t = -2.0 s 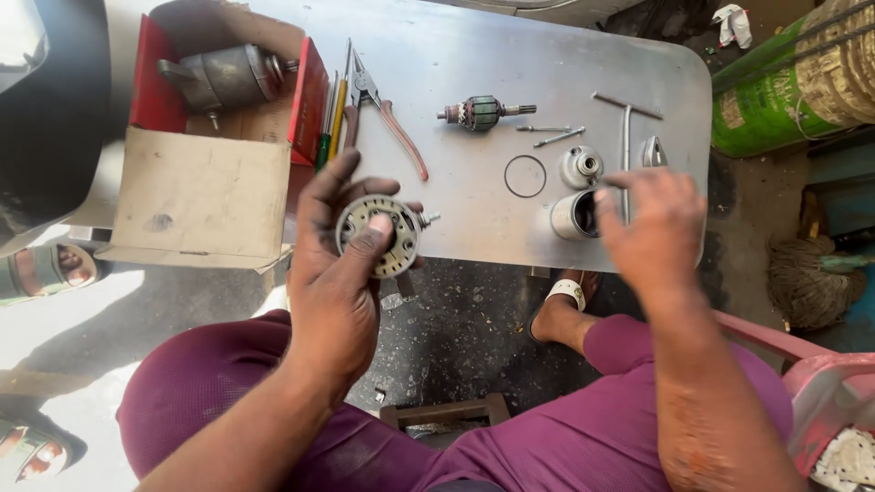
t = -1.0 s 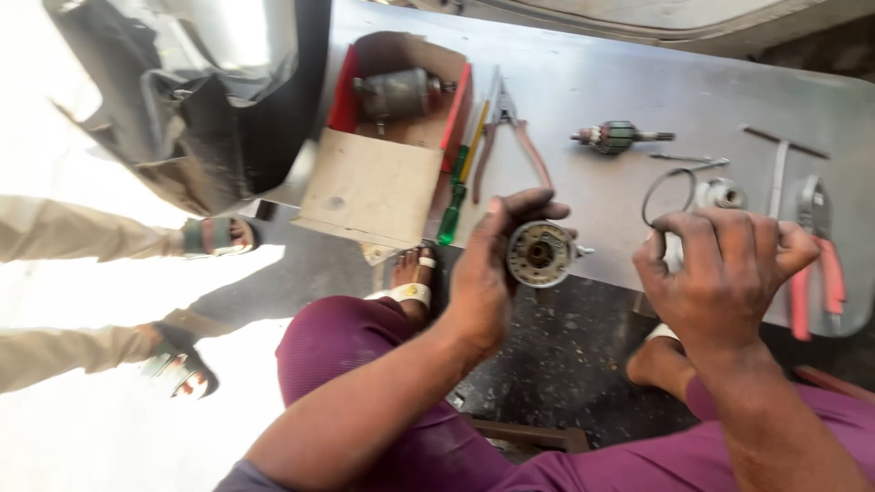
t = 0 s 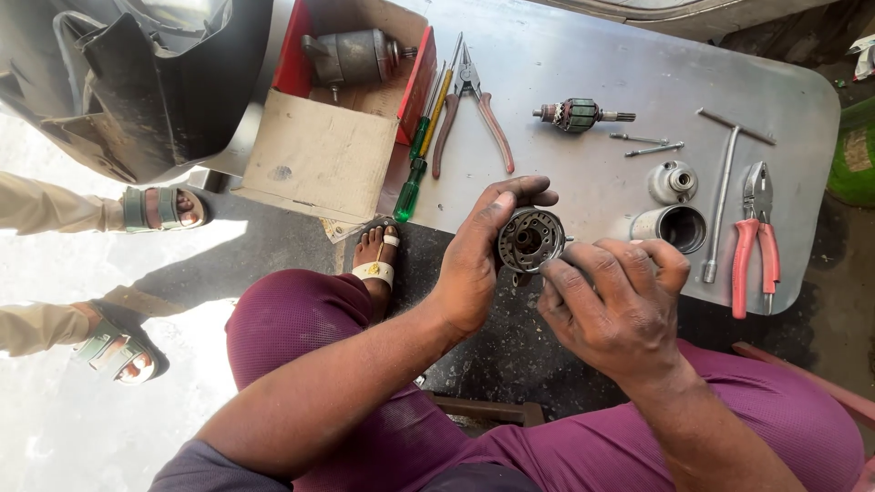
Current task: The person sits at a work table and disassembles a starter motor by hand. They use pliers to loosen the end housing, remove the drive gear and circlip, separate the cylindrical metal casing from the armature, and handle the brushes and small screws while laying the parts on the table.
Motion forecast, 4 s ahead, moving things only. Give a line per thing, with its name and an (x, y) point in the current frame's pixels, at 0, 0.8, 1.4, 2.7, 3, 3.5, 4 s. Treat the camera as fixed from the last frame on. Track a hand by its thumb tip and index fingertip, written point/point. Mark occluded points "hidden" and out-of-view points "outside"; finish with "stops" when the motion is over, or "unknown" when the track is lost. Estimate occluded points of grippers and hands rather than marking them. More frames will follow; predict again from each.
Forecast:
round metal end cap with brush plate: (530, 241) (498, 234) (538, 232) hidden hidden hidden hidden
thin black O-ring: (535, 239) (517, 201) (572, 235) (572, 251) (584, 252) (598, 247) (597, 247)
cylindrical metal motor casing: (669, 230) (669, 230) (623, 239) (613, 253) (627, 252) (640, 247) (638, 246)
left hand: (498, 197)/(540, 181) (538, 228)/(529, 228) (571, 282)/(554, 264) (575, 306)/(562, 271) (584, 310)/(575, 274) (550, 288)/(607, 251) (571, 295)/(603, 261)
right hand: (549, 277)/(555, 268) (651, 238)/(710, 182) (643, 279)/(663, 207) (615, 292)/(621, 223) (630, 290)/(628, 220) (645, 285)/(633, 214) (642, 280)/(626, 214)

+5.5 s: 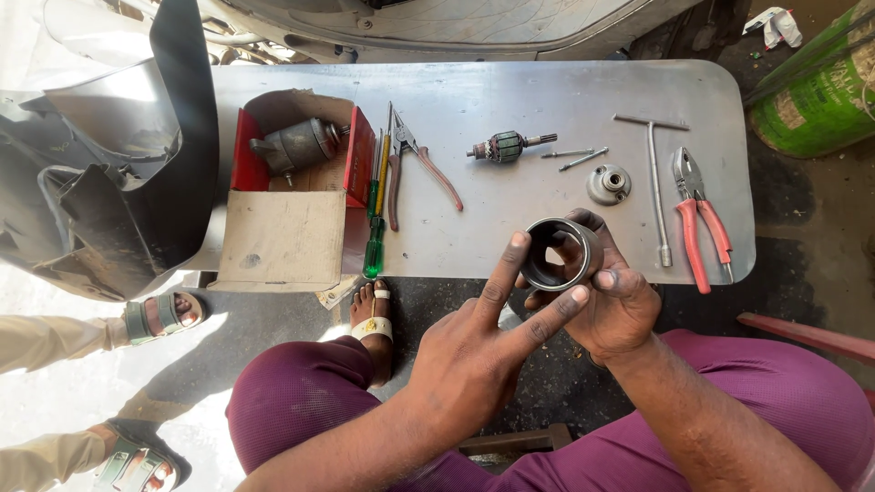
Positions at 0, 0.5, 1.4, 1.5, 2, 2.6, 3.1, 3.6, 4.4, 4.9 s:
round metal end cap with brush plate: (511, 317) (509, 315) (513, 316) (513, 317) (515, 317) hidden hidden hidden (507, 336) (506, 334)
thin black O-ring: (555, 254) (552, 261) (537, 275) (539, 275) (557, 273) (571, 271) (579, 258) (566, 264) (580, 259) (568, 260)
cylindrical metal motor casing: (561, 254) (557, 259) (548, 274) (550, 274) (562, 271) (573, 269) (583, 256) (572, 264) (581, 258) (572, 260)
left hand: (512, 333)/(580, 293) (508, 332)/(579, 293) (503, 337)/(568, 284) (502, 334)/(576, 293) (514, 324)/(591, 301) (520, 322)/(584, 305) (526, 337)/(560, 290) (544, 348)/(548, 298) (548, 358)/(553, 298) (534, 354)/(564, 307)
right hand: (608, 280)/(567, 218) (603, 283)/(564, 222) (591, 293)/(555, 233) (593, 292)/(556, 234) (614, 287)/(564, 229) (631, 289)/(577, 228) (635, 279)/(575, 233) (631, 285)/(579, 225) (637, 277)/(581, 231) (625, 285)/(583, 224)

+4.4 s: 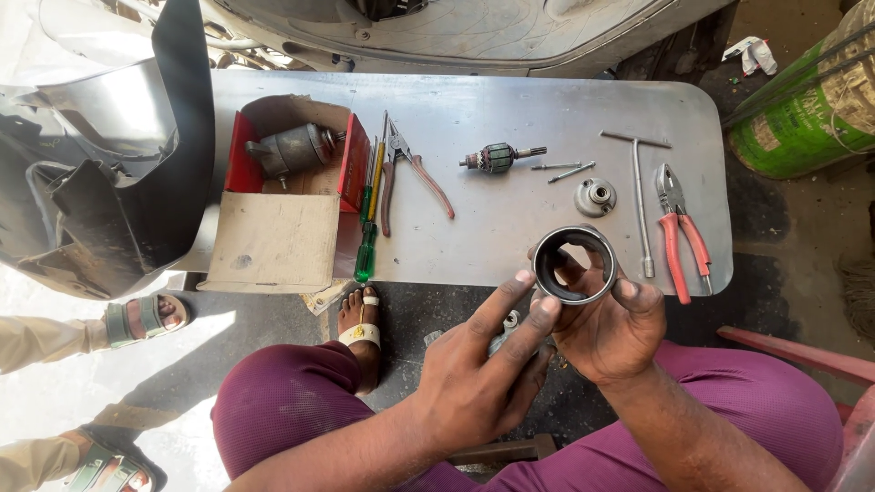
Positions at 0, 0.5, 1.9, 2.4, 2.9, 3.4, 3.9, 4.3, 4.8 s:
round metal end cap with brush plate: (503, 336) (502, 334) (467, 295) (474, 287) (485, 291) (465, 310) (460, 298) (458, 301) (458, 306)
cylindrical metal motor casing: (574, 264) (566, 265) (581, 282) (575, 271) (579, 280) (563, 282) (516, 299) (511, 297) (563, 277)
left hand: (542, 359)/(549, 299) (528, 355)/(559, 308) (439, 251)/(491, 258) (434, 262)/(479, 233) (445, 278)/(467, 231) (443, 277)/(483, 251) (424, 261)/(462, 251) (428, 262)/(471, 261) (429, 259)/(472, 268)
right hand: (628, 282)/(574, 237) (617, 290)/(576, 231) (636, 286)/(572, 248) (622, 295)/(599, 237) (619, 304)/(600, 240) (601, 317)/(595, 242) (534, 343)/(556, 258) (524, 336)/(543, 263) (601, 300)/(579, 239)

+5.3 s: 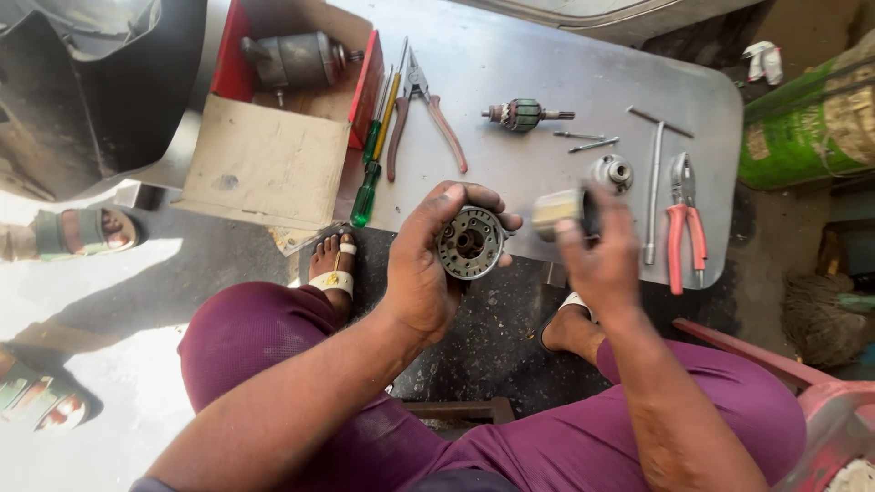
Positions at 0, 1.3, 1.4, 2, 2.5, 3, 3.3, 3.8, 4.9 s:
round metal end cap with brush plate: (470, 242) (437, 207) (445, 214) (474, 229) (473, 233) (472, 228) (473, 223) (469, 220) (484, 222)
cylindrical metal motor casing: (566, 215) (503, 205) (503, 205) (503, 205) (503, 205) (503, 205) (503, 205) hidden hidden
green armature with shaft: (521, 115) (564, 188) (546, 213) (508, 239) (487, 239) (485, 236) (482, 233) (485, 231) (505, 228)
left hand: (449, 190)/(487, 201) (404, 178)/(442, 161) (417, 191)/(452, 167) (449, 203)/(487, 185) (459, 202)/(492, 192) (443, 180)/(490, 189) (427, 167)/(487, 181) (425, 164)/(489, 176) (455, 180)/(502, 178)
right hand: (577, 218)/(593, 181) (565, 219)/(614, 146) (555, 241)/(587, 184) (532, 273)/(523, 230) (512, 267)/(492, 236) (537, 292)/(549, 235) (559, 254)/(547, 209) (547, 239)/(582, 211) (597, 236)/(622, 210)

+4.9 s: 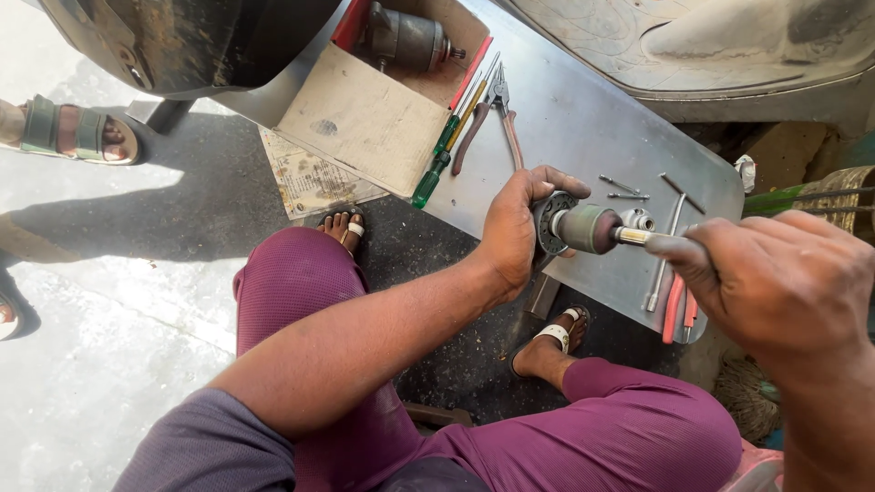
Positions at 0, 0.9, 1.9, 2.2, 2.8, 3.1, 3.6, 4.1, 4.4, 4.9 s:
round metal end cap with brush plate: (555, 223) (555, 224) (527, 213) (529, 218) (532, 229) (538, 233) (550, 231) (543, 229) (547, 240) (551, 249)
cylindrical metal motor casing: hidden hidden (672, 257) (701, 263) (728, 264) (718, 271) (774, 278) (766, 268) (735, 272) (677, 280)
green armature with shaft: (589, 228) (591, 232) (553, 215) (554, 219) (562, 234) (570, 242) (602, 228) (593, 230) (595, 244) (598, 258)
left hand: (542, 178)/(583, 189) (545, 181)/(588, 192) (510, 175)/(550, 172) (511, 178)/(551, 181) (513, 188)/(551, 195) (512, 186)/(561, 201) (536, 210)/(572, 192) (533, 198)/(574, 195) (548, 204)/(581, 208) (558, 213)/(593, 220)
right hand: (667, 254)/(693, 238) (663, 264)/(675, 238) (655, 291)/(711, 223) (707, 304)/(742, 216) (722, 303)/(782, 235) (688, 306)/(776, 238) (829, 331)/(805, 282) (826, 299)/(818, 262) (703, 308)/(785, 250) (659, 314)/(739, 246)

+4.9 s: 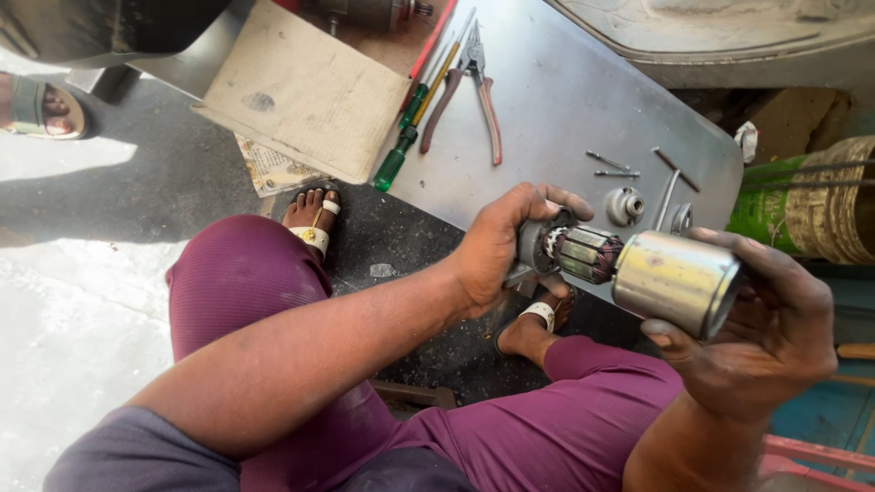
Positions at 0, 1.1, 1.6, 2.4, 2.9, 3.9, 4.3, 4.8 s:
round metal end cap with brush plate: (537, 243) (561, 249) (563, 244) (538, 230) (541, 236) (550, 243) stops
cylindrical metal motor casing: (675, 283) (661, 292) (638, 288) (607, 269) (593, 261) (601, 252) (590, 248) (584, 247)
green armature with shaft: (589, 254) (584, 265) (613, 286) (587, 259) (594, 257) (609, 255) (600, 251) (595, 250)
left hand: (545, 204)/(585, 210) (573, 238)/(591, 224) (572, 245)/(592, 223) (561, 227)/(578, 201) (545, 223)/(574, 202) (556, 240)/(593, 201) (562, 235)/(561, 220) (539, 212)/(572, 207)
right hand: (651, 323)/(749, 247) (613, 334)/(718, 266) (614, 329)/(695, 256) (589, 302)/(670, 242) (580, 294)/(655, 229) (576, 295)/(659, 235) (578, 301)/(644, 229) (574, 298)/(634, 226)

